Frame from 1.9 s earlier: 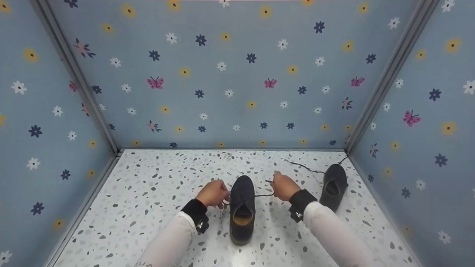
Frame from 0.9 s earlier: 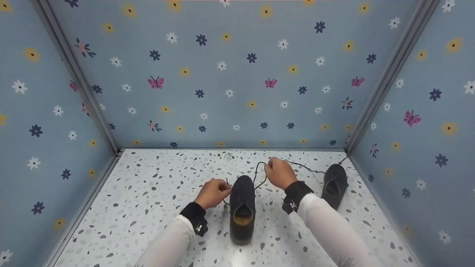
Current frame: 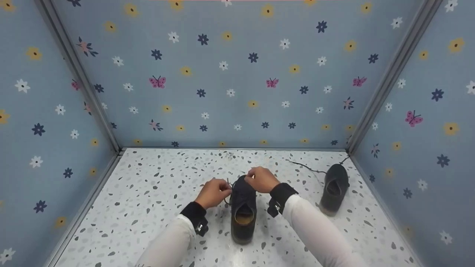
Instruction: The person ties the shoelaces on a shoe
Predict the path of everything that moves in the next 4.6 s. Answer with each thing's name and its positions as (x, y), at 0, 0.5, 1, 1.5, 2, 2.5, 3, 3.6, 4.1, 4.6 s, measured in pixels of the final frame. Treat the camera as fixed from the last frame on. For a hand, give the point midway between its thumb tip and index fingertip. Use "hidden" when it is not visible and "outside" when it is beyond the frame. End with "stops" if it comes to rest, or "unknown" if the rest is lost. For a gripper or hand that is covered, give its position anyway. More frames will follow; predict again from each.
left hand: (226, 188) (226, 187) (223, 187) (224, 187) (225, 187) (222, 186) (224, 188) (219, 185) stops
right hand: (241, 175) (250, 170) (244, 190) (233, 201) (236, 200) (239, 195) (241, 193) (242, 188) (247, 186) (249, 185)

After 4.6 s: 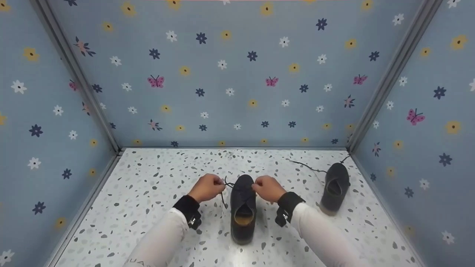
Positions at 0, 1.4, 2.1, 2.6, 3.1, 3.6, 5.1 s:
black shoelace: (239, 190) (243, 191) (248, 197) stops
left hand: (219, 184) (226, 190) (241, 205) (239, 201) (238, 184) (244, 187) (240, 187)
right hand: (249, 185) (250, 180) (251, 180) (251, 180) (251, 180) (250, 179) (254, 171)

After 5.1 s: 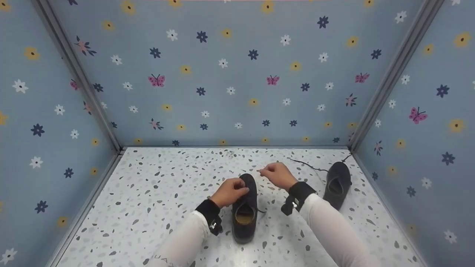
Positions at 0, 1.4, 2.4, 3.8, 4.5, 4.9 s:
left hand: (241, 186) (237, 187) (235, 187) (235, 189) (234, 191) (235, 193)
right hand: (255, 171) (247, 197) (251, 198) (248, 193) stops

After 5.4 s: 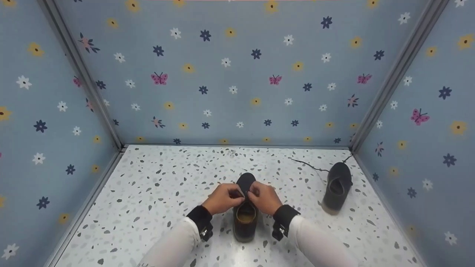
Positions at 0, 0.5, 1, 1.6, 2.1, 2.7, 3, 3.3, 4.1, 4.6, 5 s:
left hand: (239, 196) (238, 197) (238, 196) (239, 199) (231, 188) (236, 187) (239, 189) stops
right hand: (245, 190) (242, 191) (247, 192) (245, 192) (245, 192) (244, 191) (243, 191) (243, 191) (251, 193) (244, 204) (245, 206)

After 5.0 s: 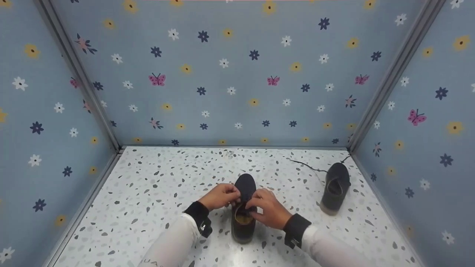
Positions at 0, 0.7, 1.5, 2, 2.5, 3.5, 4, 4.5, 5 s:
left hand: (234, 193) (231, 191) (226, 189) (223, 189) (224, 188) (228, 191) (225, 191) (222, 192) (219, 191)
right hand: (244, 207) (251, 197) (254, 195) (255, 193) (256, 189) (258, 180) (260, 180) stops

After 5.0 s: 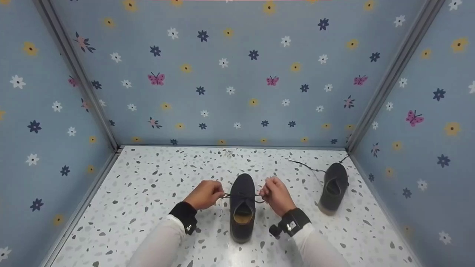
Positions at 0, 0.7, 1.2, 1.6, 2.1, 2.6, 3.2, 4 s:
left hand: (218, 191) (215, 194) (216, 194) (218, 192) (218, 190) (217, 188) (220, 182) (233, 203)
right hand: (262, 178) (264, 181) (264, 181) (263, 181) (265, 182) (267, 184) (268, 187) (285, 178)

